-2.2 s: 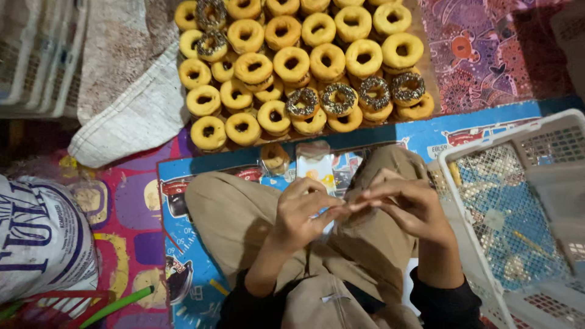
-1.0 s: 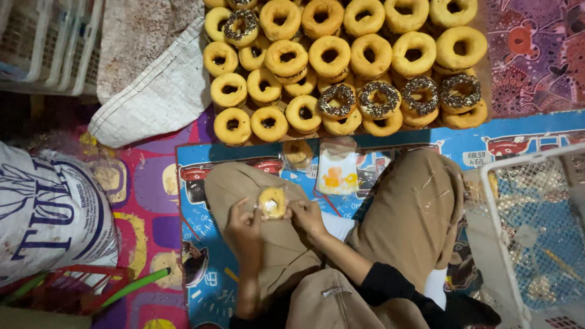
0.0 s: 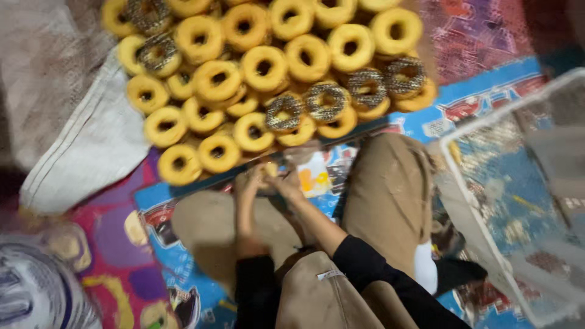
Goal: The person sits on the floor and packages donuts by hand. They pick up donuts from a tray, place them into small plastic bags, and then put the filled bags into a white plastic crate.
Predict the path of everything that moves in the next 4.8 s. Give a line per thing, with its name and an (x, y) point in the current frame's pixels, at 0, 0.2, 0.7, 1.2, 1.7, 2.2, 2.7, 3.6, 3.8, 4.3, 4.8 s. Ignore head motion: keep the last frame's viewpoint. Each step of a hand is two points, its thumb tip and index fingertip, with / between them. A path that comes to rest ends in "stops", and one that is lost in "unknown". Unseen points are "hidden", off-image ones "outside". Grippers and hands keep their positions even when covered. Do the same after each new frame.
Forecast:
donut in clear bag: (267, 173) (278, 177) (518, 125) (487, 141) stops
donut in clear bag: (270, 185) (272, 186) (501, 132) (476, 146) stops
chocolate sprinkle donut: (405, 77) (405, 77) (405, 77) (405, 77) (405, 77) (405, 77) (405, 77) (401, 71) (404, 76) (284, 184) (327, 257)
clear bag with yellow logo: hidden hidden hidden hidden (297, 174) (320, 186) (333, 184) (254, 171) (259, 171) (279, 180) (325, 260)
left hand: (261, 164)/(263, 175) (263, 174)/(267, 168) (304, 183)/(295, 170) (292, 192)/(279, 174) (290, 181)/(274, 173) (313, 176)/(316, 173) (320, 177)/(333, 178) (225, 172)/(240, 164) (236, 178)/(251, 164) (263, 187)/(259, 153) (300, 217)/(311, 206)
right hand: (263, 175)/(280, 160) (271, 192)/(283, 163) (486, 139)/(527, 116) (379, 160)/(370, 147) (302, 171)/(303, 164) (339, 204)/(331, 196) (346, 198)/(336, 190) (388, 102)/(428, 78) (390, 99)/(423, 79) (302, 212)/(300, 170) (330, 246)/(317, 227)

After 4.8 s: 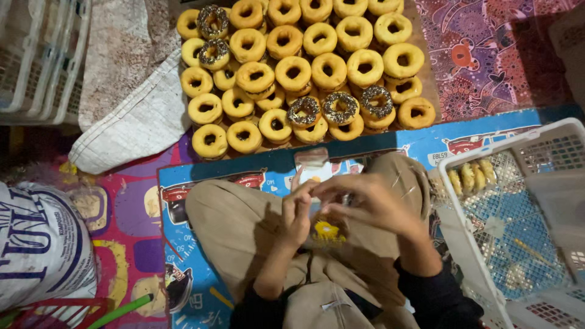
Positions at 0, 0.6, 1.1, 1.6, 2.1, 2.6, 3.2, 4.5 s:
chocolate sprinkle donut: (329, 228) (357, 223) (324, 210) (268, 223) (231, 217) (279, 167) stops
chocolate sprinkle donut: (377, 101) (377, 101) (377, 101) (377, 101) (377, 101) (377, 101) (377, 101) (311, 191)
clear bag with yellow logo: (327, 228) (357, 221) (323, 212) (266, 222) (231, 220) (279, 167) stops
clear bag with yellow logo: hidden hidden hidden hidden hidden (316, 182) (313, 172) (308, 192)
left hand: (310, 193)/(321, 188) (336, 220)/(327, 209) (309, 232)/(304, 225) (241, 185)/(241, 186) (220, 227)/(217, 232) (276, 172)/(267, 167) (300, 166)/(307, 164) (276, 193)/(281, 179)
right hand: (333, 213)/(324, 194) (361, 206)/(360, 192) (328, 234)/(321, 221) (311, 206)/(301, 179) (256, 215)/(263, 222) (318, 186)/(319, 186) (310, 225)/(309, 191) (317, 204)/(314, 196)

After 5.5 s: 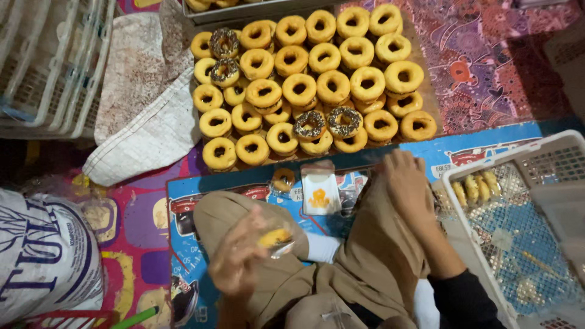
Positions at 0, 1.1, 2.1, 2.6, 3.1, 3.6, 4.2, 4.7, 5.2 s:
chocolate sprinkle donut: (274, 239) (278, 183) (277, 177) stops
chocolate sprinkle donut: (345, 122) (345, 122) (345, 122) (345, 122) (316, 208) (295, 192) (320, 204) (336, 196) (308, 209)
clear bag with yellow logo: (276, 238) (277, 183) stops
clear bag with yellow logo: hidden (317, 199) (377, 182) (271, 184) (275, 186) (270, 177) (315, 205) (335, 198) (310, 209)
left hand: (267, 242)/(264, 241) (274, 183)/(263, 185) (313, 174)/(306, 168) (252, 185)/(268, 178) (267, 183)/(288, 167) (272, 188)/(275, 155) (286, 211)/(276, 187) (328, 229)/(325, 224) (303, 238)/(309, 225)
right hand: (368, 182)/(368, 165) (322, 189)/(322, 182) (373, 206)/(372, 181) (347, 148)/(359, 128) (328, 226)/(336, 198) (299, 209)/(309, 185) (318, 223)/(308, 210) (352, 224)/(342, 211) (331, 237)/(324, 226)

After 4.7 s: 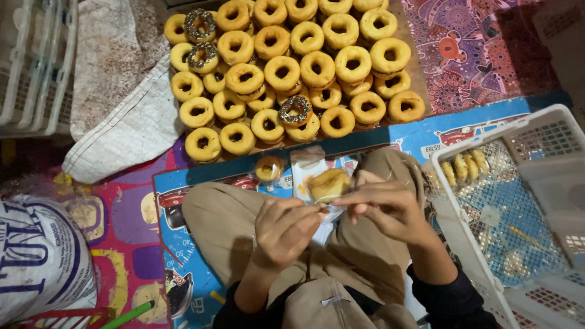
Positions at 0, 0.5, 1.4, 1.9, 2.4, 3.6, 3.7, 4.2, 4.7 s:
chocolate sprinkle donut: hidden hidden hidden hidden (310, 181) (482, 158) stops
chocolate sprinkle donut: (269, 169) (269, 169) (269, 169) (291, 169) (312, 168) (491, 154) stops
chocolate sprinkle donut: (328, 185) (301, 199) (250, 222) (279, 173) (311, 162) (500, 150) stops
clear bag with yellow logo: (269, 170) (269, 170) (269, 170) (291, 169) (313, 168) hidden hidden hidden hidden
clear bag with yellow logo: (328, 186) (303, 199) (251, 224) (279, 173) (309, 163) hidden hidden hidden hidden
clear bag with yellow logo: hidden hidden hidden hidden hidden (306, 182) (308, 183) (311, 168) (230, 188)
left hand: (322, 219)/(318, 214) (296, 228)/(302, 215) (236, 225)/(235, 235) (268, 167)/(264, 176) (295, 173)/(297, 164) (294, 192)/(286, 174) (292, 188)/(283, 173) (331, 199)/(332, 184) (213, 191)/(218, 181)
right hand: (346, 213)/(335, 200) (326, 226)/(318, 215) (267, 224)/(269, 235) (277, 174)/(292, 174) (296, 189)/(307, 163) (306, 175)/(305, 169) (309, 177)/(311, 176) (312, 195)/(307, 172) (300, 126)/(300, 91)

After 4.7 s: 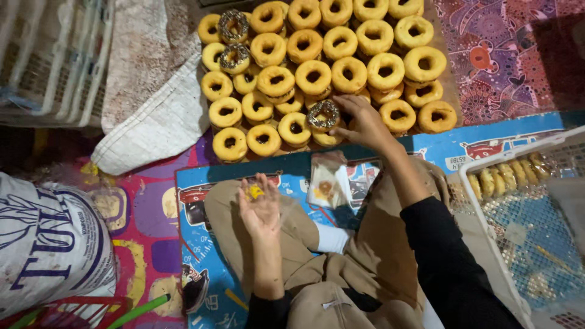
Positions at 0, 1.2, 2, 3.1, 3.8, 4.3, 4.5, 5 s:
chocolate sprinkle donut: (324, 115) (280, 182) (343, 212) (262, 222) (302, 175) (295, 170) stops
clear bag with yellow logo: (255, 191) (281, 180) (343, 212) (262, 224) (302, 175) (295, 171) stops
clear bag with yellow logo: hidden hidden hidden hidden (326, 180) (352, 181) (333, 189) (352, 208)
left hand: (238, 193)/(243, 183) (291, 191)/(296, 161) (344, 236)/(335, 234) (245, 215)/(231, 213) (312, 171)/(297, 163) (347, 186)/(349, 186) (322, 174)/(331, 172) (364, 168)/(374, 161)
right hand: (332, 134)/(335, 98) (331, 204)/(322, 200) (352, 242)/(349, 226) (278, 222)/(278, 231) (333, 182)/(333, 183) (350, 201)/(347, 197) (347, 207)/(338, 199) (369, 223)/(358, 207)

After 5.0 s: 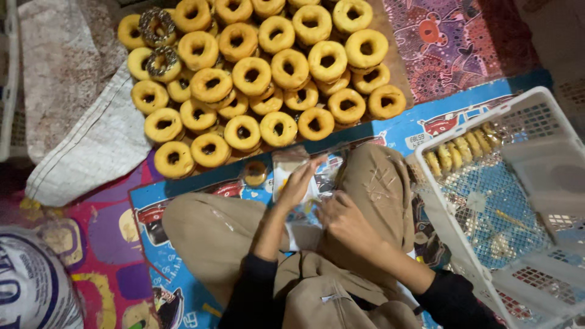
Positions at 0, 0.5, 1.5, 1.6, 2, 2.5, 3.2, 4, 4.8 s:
chocolate sprinkle donut: (387, 102) (387, 102) (310, 215) (299, 208) (260, 189) (282, 240) (272, 260) (230, 231) (251, 169)
clear bag with yellow logo: (311, 207) (357, 164) (261, 182) (266, 191) (255, 189) (281, 239) (273, 259) (230, 233) (252, 170)
left hand: (317, 163)/(328, 154) (344, 202)/(336, 172) (249, 185)/(268, 165) (251, 189)/(265, 170) (257, 200)/(265, 164) (264, 206)/(272, 196) (264, 254)/(264, 254) (214, 239)/(198, 235) (286, 192)/(282, 188)
right hand: (329, 220)/(315, 206) (334, 211)/(337, 190) (315, 234)/(320, 202) (301, 225)/(307, 200) (288, 205)/(297, 197) (297, 246)/(288, 241) (331, 213)/(329, 207) (245, 233)/(247, 240) (343, 171)/(334, 155)

